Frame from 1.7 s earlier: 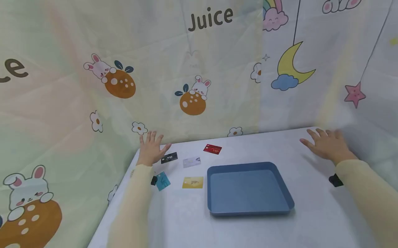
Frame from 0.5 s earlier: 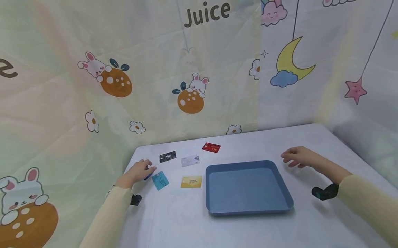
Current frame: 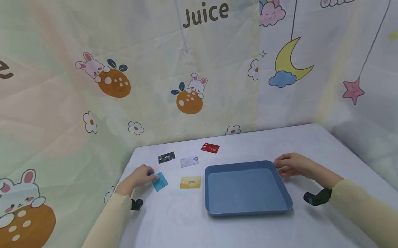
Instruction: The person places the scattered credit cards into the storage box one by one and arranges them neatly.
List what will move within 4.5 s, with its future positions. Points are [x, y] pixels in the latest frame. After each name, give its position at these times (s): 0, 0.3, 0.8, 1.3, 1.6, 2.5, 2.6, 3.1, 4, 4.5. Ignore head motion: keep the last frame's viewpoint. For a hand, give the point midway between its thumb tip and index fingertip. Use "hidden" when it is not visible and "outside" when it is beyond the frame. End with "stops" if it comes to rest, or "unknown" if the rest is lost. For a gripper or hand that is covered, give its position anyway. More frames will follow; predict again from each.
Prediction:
teal VIP card: [160, 181] [160, 181] [160, 181] [161, 181] [162, 180] [168, 178] [171, 177] [178, 170] [196, 164] [206, 168]
left hand: [156, 177] [160, 180] [160, 181] [159, 178] [158, 174] [164, 171] [165, 170] [169, 165] [186, 161] [195, 164]

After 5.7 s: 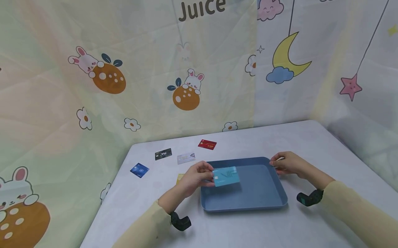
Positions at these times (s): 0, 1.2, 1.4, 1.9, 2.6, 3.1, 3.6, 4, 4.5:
teal VIP card: [226, 176] [250, 185] [255, 189] [260, 193] [265, 195] stops
left hand: [215, 173] [239, 180] [244, 183] [251, 187] [255, 189] [256, 189] [257, 189] [256, 188] [251, 179]

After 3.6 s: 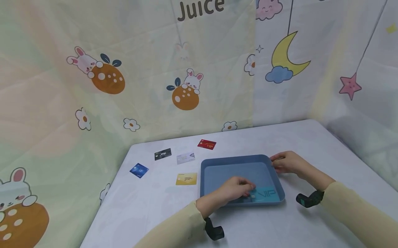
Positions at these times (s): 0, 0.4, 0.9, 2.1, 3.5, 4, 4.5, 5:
left hand: [256, 188] [255, 187] [250, 179] [224, 168] [202, 163] [193, 163] [188, 163] [182, 165]

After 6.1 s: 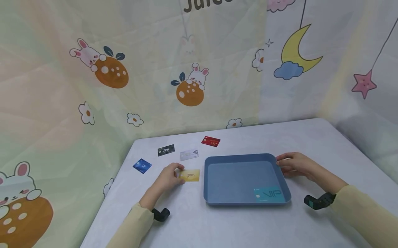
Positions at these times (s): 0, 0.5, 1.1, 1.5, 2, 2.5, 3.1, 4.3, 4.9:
gold VIP card: [190, 176] [189, 176] [189, 175] [188, 174] [189, 172] [190, 168] [189, 167] [200, 170] [206, 169]
left hand: [185, 176] [184, 176] [184, 177] [181, 173] [180, 169] [181, 166] [180, 165] [190, 167] [197, 167]

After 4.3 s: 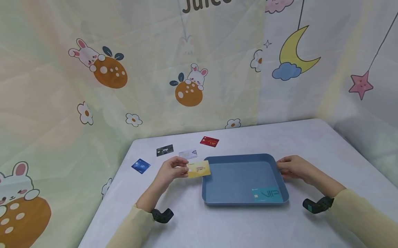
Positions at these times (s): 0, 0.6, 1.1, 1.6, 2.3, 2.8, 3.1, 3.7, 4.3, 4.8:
gold VIP card: [199, 169] [205, 169] [209, 168] [212, 168] [216, 171] [220, 172] [223, 174] [227, 175] [233, 177] [237, 178]
left hand: [189, 167] [196, 167] [200, 165] [203, 164] [210, 166] [214, 168] [217, 168] [221, 170] [225, 172] [229, 173]

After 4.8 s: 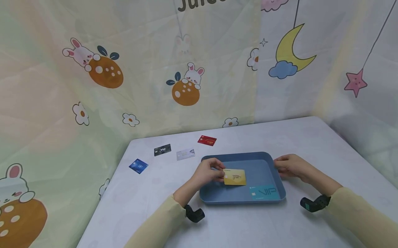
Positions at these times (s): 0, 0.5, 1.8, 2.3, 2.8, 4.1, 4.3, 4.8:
gold VIP card: [234, 177] [239, 177] [252, 178] [257, 177] [261, 177] stops
left hand: [227, 172] [230, 173] [243, 172] [247, 171] [250, 172] [249, 171] [247, 169] [238, 163]

